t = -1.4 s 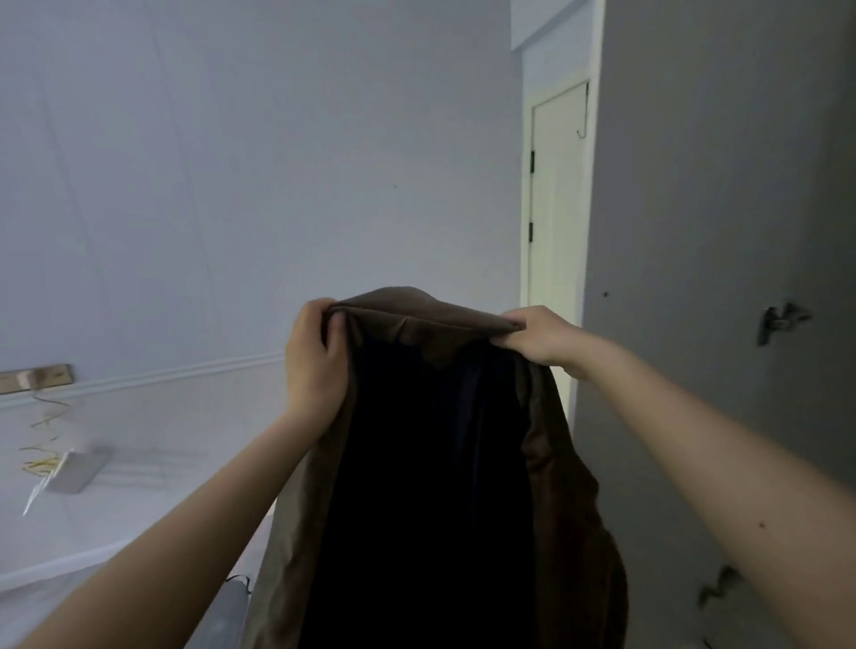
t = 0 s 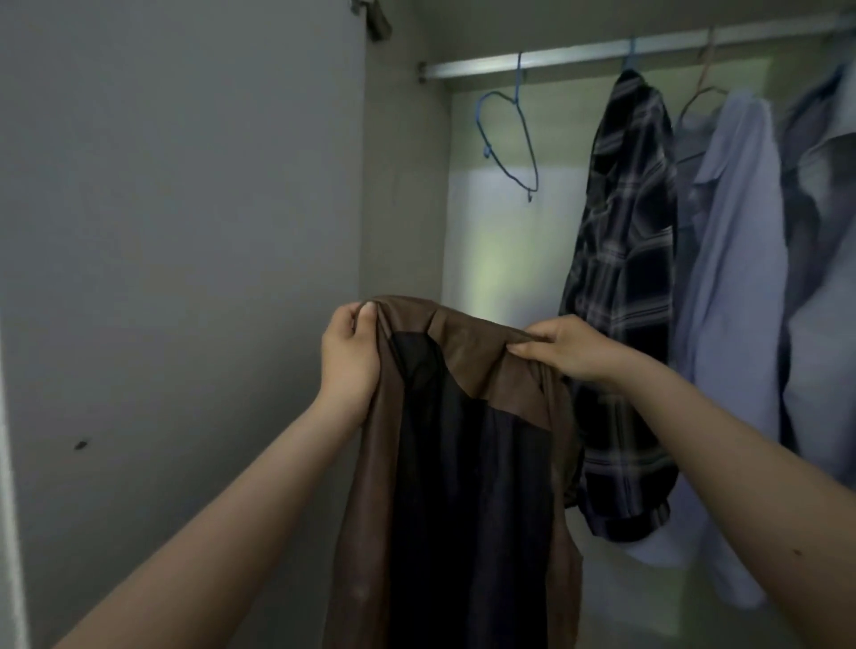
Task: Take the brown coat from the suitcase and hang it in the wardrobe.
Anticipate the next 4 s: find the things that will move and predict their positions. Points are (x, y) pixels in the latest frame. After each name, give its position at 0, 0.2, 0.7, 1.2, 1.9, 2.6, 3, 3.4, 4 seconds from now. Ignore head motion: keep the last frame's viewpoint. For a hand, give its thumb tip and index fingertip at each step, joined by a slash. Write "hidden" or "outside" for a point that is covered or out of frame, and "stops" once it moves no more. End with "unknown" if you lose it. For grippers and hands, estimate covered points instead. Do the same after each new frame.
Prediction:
brown leather coat: (461, 488) (485, 446) (475, 358) (447, 327) (436, 318) (428, 324) (433, 372) (432, 516) outside
blue wire hanger: (511, 134) (511, 134) (511, 134) (511, 134) (506, 138) (517, 109) (486, 176) (484, 304) (797, 506)
left hand: (366, 301)/(380, 305) (402, 282)/(417, 288) (449, 254)/(460, 258) (418, 234)/(433, 237) (409, 235)/(421, 237) (399, 245)/(408, 245) (400, 262)/(411, 264) (402, 343)/(416, 344) (457, 583)/(484, 565)
right hand: (506, 349)/(509, 361) (520, 353)/(521, 347) (514, 135)/(518, 147) (473, 98)/(474, 112) (525, 49)/(490, 69) (499, 103)/(499, 102) (492, 186)/(478, 186) (543, 376)/(513, 360) outside

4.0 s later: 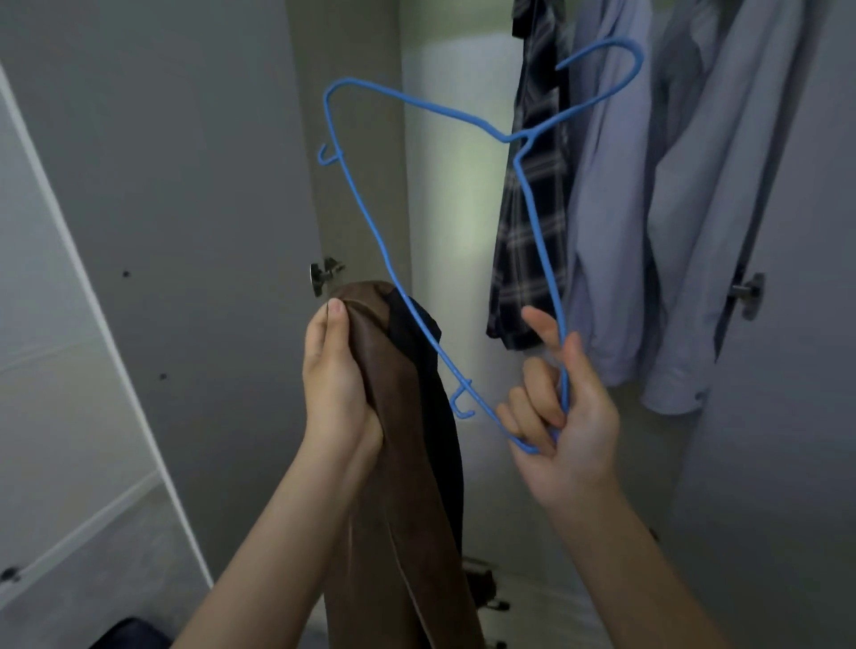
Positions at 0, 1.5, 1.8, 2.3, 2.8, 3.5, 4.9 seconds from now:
brown leather coat: (404, 482) outside outside outside outside outside outside
blue wire hanger: (461, 221) (536, 600) outside outside outside outside (447, 504)
left hand: (339, 303)/(356, 297) (384, 643)/(391, 631) (370, 604)/(377, 595) (339, 525)/(348, 519) (406, 546)/(411, 537) outside/(497, 598) (280, 414)/(280, 410)
right hand: (564, 337)/(520, 315) (632, 606)/(557, 582) outside/(561, 640) outside outside outside (442, 610)/(420, 613)

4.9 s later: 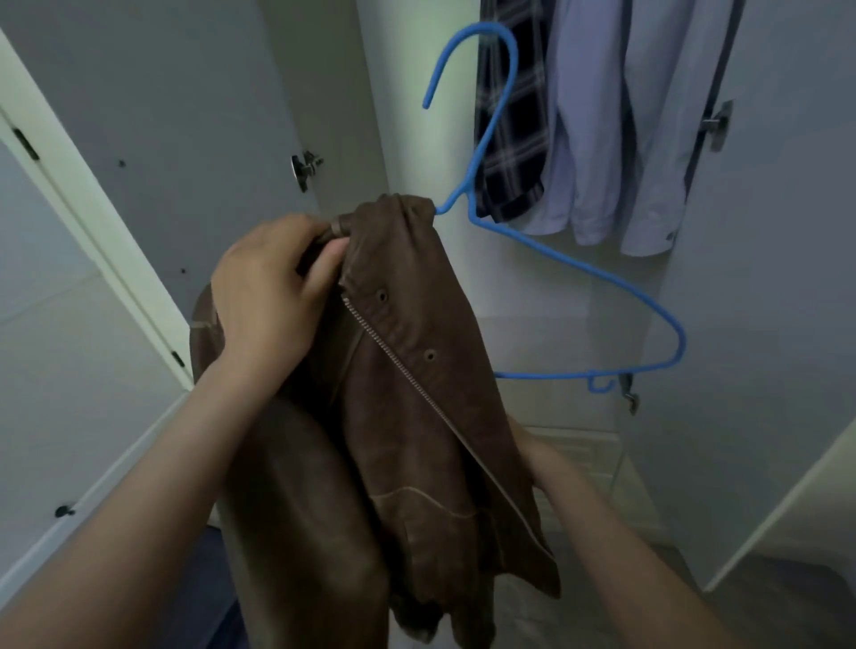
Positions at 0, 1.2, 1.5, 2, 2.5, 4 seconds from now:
brown leather coat: (374, 442) (370, 454) (401, 459) (387, 423) (407, 424) (422, 385)
blue wire hanger: (481, 288) (394, 336) (399, 320) (393, 282) (390, 272) (412, 204)
left hand: (335, 229)/(326, 243) (295, 336)/(290, 350) (323, 341)/(322, 355) (281, 280)/(285, 283) (259, 283)/(261, 264) (324, 184)/(290, 213)
right hand: (472, 413)/(456, 415) (464, 239)/(491, 261) (423, 272)/(444, 291) (470, 278)/(481, 295) (492, 241)/(488, 257) (555, 134)/(542, 159)

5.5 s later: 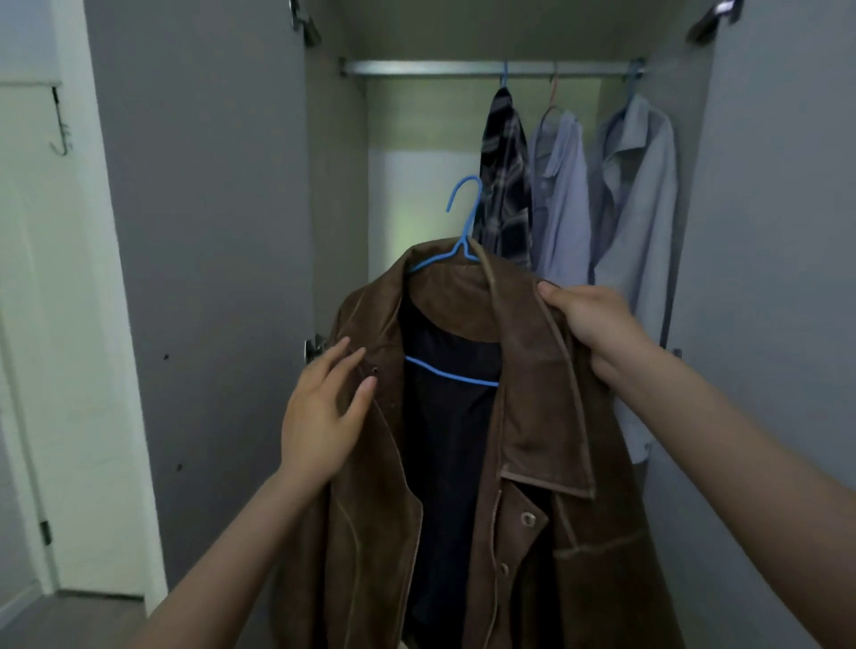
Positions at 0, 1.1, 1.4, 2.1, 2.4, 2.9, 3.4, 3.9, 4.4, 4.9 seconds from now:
brown leather coat: (461, 482) (458, 243) (446, 232) (441, 238) (447, 242) (443, 296) stops
blue wire hanger: (457, 301) (443, 108) (440, 97) (436, 120) (447, 98) stops
left hand: (370, 378)/(365, 347) (411, 186)/(396, 165) (403, 188)/(394, 173) (417, 210)/(412, 198) (418, 220)/(413, 206) (413, 236)/(403, 221) (415, 290)/(406, 266) (451, 356)/(429, 324) (306, 439)/(279, 382) (190, 473)/(131, 457)
right hand: (538, 279)/(540, 296) (491, 109)/(493, 108) (477, 106)/(491, 100) (457, 127)/(461, 132) (461, 147)/(469, 132) (447, 182)/(450, 160) (466, 246)/(465, 227) (583, 303)/(569, 286) (578, 385)/(578, 357) (636, 479)/(662, 433)

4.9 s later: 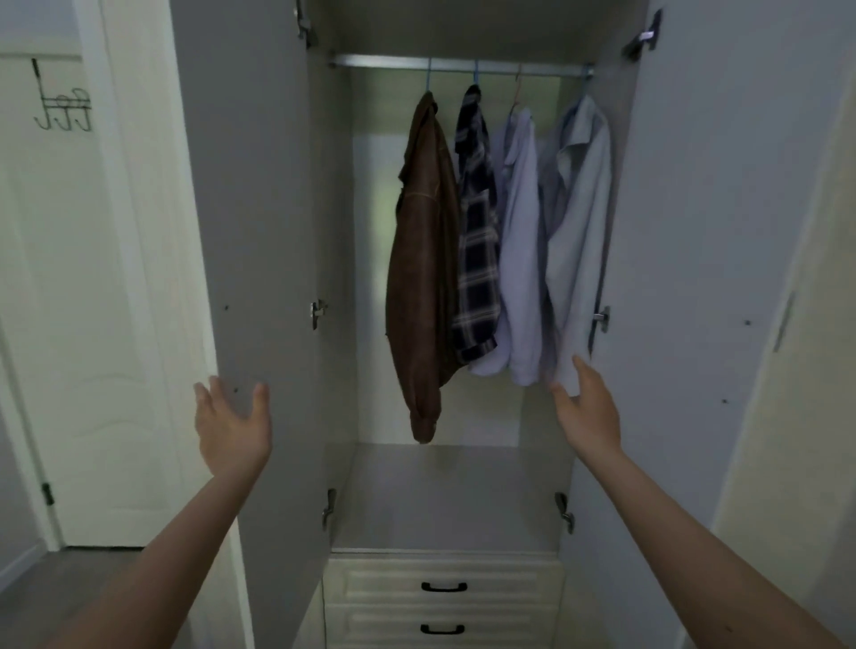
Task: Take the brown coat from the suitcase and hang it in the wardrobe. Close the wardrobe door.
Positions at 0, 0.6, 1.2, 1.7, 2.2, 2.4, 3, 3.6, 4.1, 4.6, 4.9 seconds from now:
white wardrobe door: (261, 314) (261, 314) (261, 314) (276, 304) (327, 298) (352, 293) (384, 288) (385, 283) (387, 280) (385, 282) (388, 292)
white wardrobe door: (689, 328) (689, 328) (689, 328) (684, 325) (639, 325) (596, 312) (552, 296) (553, 291) (541, 296) stops
left hand: (260, 385)/(212, 377) (259, 396)/(220, 398) (264, 389)/(214, 389) (297, 389)/(240, 391) (383, 407)/(341, 386) (396, 404)/(359, 380) (407, 384)/(376, 361) (447, 362)/(419, 324) (449, 372)/(431, 328) (449, 365)/(434, 321) (450, 362)/(434, 320)
right hand: (554, 376)/(573, 351) (673, 397)/(711, 377) (704, 383)/(753, 374) (671, 391)/(696, 386) (598, 426)/(606, 408) (562, 438)/(564, 392) (524, 371)/(542, 346) (502, 338)/(517, 320) (479, 347)/(502, 325) (474, 365)/(495, 320) (473, 364)/(495, 319)

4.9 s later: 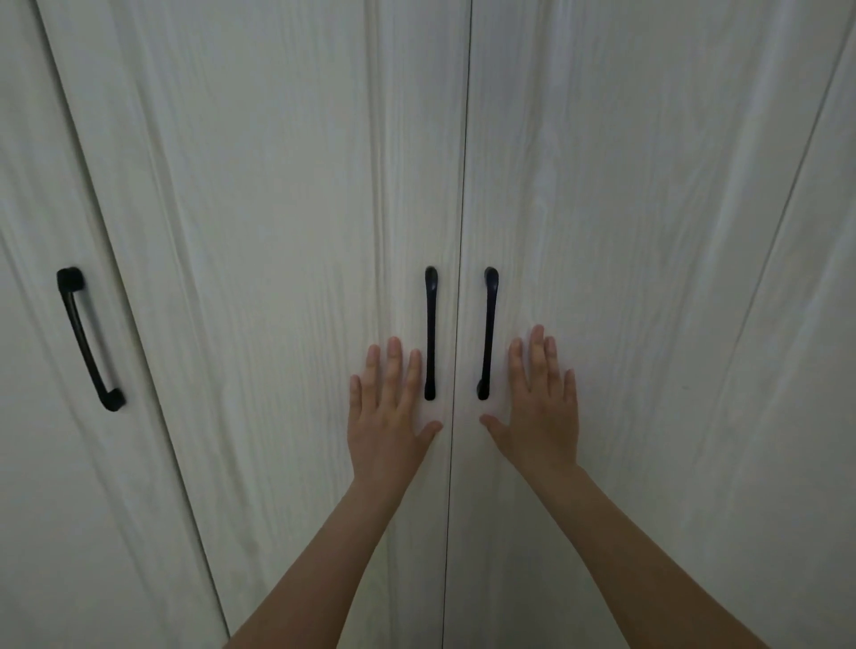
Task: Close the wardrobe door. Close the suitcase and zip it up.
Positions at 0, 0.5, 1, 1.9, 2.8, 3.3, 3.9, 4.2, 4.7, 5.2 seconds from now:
left hand: (439, 426)/(406, 351) (423, 482)/(392, 397) outside unknown
right hand: (481, 425)/(522, 344) (478, 436)/(509, 362) (113, 482)/(136, 384) outside outside outside outside outside outside outside

